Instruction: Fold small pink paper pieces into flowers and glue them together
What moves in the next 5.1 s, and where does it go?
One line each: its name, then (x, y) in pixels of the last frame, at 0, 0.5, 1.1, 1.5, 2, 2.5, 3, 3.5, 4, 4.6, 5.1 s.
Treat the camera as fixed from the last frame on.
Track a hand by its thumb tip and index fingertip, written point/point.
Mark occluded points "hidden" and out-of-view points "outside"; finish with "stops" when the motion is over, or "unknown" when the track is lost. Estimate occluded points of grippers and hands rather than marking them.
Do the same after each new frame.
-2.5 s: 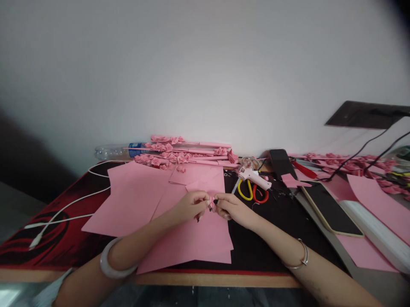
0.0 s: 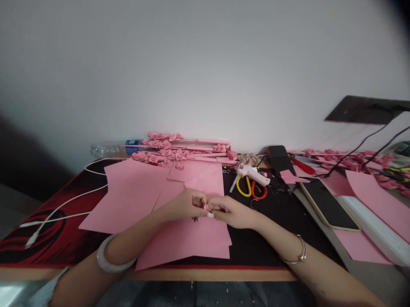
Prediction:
small folded pink paper flower: (207, 206) (207, 206) (208, 206) (208, 202) (208, 204) (209, 199) (205, 192) (208, 192) (210, 194) (210, 196) (209, 193)
left hand: (212, 215)/(204, 212) (213, 213)/(203, 213) (214, 207)/(201, 210) (213, 205)/(203, 207) (212, 209)/(203, 207) (212, 198)/(205, 204) (214, 196)/(206, 199) (212, 194)/(206, 197) (215, 201)/(208, 201) (215, 202)/(208, 202) (212, 196)/(205, 196)
right hand: (209, 214)/(215, 217) (211, 214)/(216, 217) (214, 215)/(213, 217) (211, 212)/(214, 212) (211, 213)/(216, 213) (210, 206)/(210, 210) (218, 196)/(205, 191) (217, 196)/(207, 193) (216, 198)/(212, 200) (216, 199)/(214, 205) (218, 197)/(210, 193)

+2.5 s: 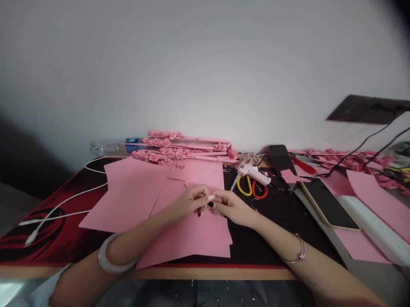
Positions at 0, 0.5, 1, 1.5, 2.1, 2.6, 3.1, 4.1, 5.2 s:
left hand: (213, 197)/(206, 203) (215, 195)/(207, 198) (213, 193)/(207, 197) (216, 200)/(209, 201) (216, 201)/(209, 201) (214, 195)/(206, 195) (211, 195)/(206, 195) (211, 194)/(207, 191) (213, 198)/(210, 205)
right hand: (212, 205)/(212, 209) (220, 195)/(206, 190) (218, 195)/(208, 192) (217, 197)/(213, 200) (217, 198)/(215, 204) (219, 196)/(211, 193) (219, 196)/(211, 195) (219, 194)/(221, 200) (217, 199)/(218, 207)

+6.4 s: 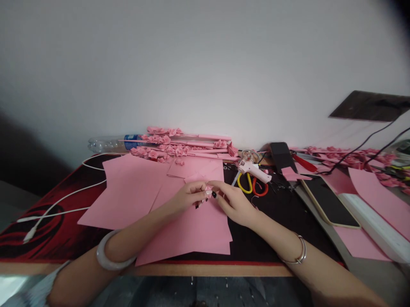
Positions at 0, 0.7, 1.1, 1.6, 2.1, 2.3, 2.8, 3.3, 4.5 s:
small folded pink paper flower: (209, 189) (210, 192) (210, 196) (211, 197) (212, 200) (212, 200) (214, 201) (215, 199) (211, 194)
left hand: (211, 192)/(204, 199) (211, 196)/(204, 201) (213, 198)/(206, 203) (215, 199)/(207, 204) (215, 205)/(210, 210) (214, 205)/(210, 210) (215, 203)/(213, 208) (215, 197)/(213, 208) (212, 195)/(207, 202)
right hand: (217, 196)/(208, 186) (216, 195)/(210, 193) (217, 198)/(211, 198) (215, 196)/(218, 206) (214, 199)/(224, 209) (213, 200)/(224, 209) (215, 197)/(224, 207) (218, 195)/(224, 205) (218, 197)/(218, 205)

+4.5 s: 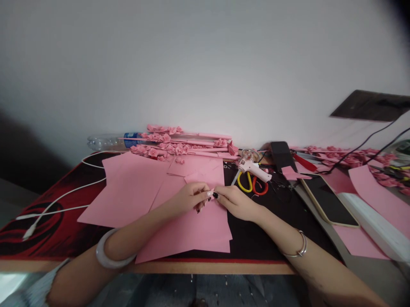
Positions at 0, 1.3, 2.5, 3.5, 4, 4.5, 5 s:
small folded pink paper flower: (211, 193) (213, 187) (212, 189) (204, 183) (203, 183) (202, 182) (203, 184)
white hot glue gun: (250, 166) (250, 166) (250, 166) (248, 164) (250, 162) (242, 172) (234, 179)
left hand: (212, 193)/(207, 200) (212, 192)/(211, 184) (212, 194)/(211, 188) (206, 187)/(204, 180) (207, 186)/(206, 184) (205, 185)/(202, 180) (206, 189)/(203, 185)
right hand: (218, 196)/(218, 204) (218, 191)/(220, 198) (217, 195)/(219, 201) (250, 172)/(253, 157) (253, 169)/(257, 160) (241, 181)/(241, 178) (232, 189)/(233, 184)

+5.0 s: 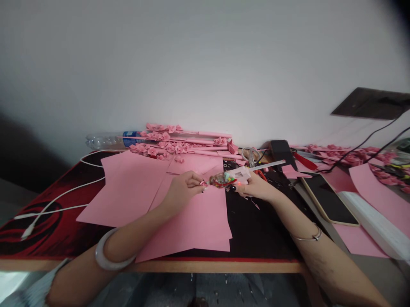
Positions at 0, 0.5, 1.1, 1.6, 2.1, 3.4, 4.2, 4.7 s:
small folded pink paper flower: (203, 183) (203, 183) (203, 184) (203, 183) (203, 183) (208, 189) stops
white hot glue gun: (234, 177) (233, 177) (232, 178) (233, 177) (235, 173) (249, 162) stops
left hand: (206, 188)/(203, 184) (205, 188)/(202, 186) (205, 188)/(202, 186) (205, 188)/(201, 186) (208, 187)/(202, 185) (210, 194)/(207, 191) stops
right hand: (232, 187)/(233, 183) (230, 187)/(230, 185) (230, 187)/(229, 186) (230, 187)/(232, 186) (231, 182)/(228, 177) (223, 189)/(218, 183) (217, 192)/(211, 192) (219, 192)/(212, 188)

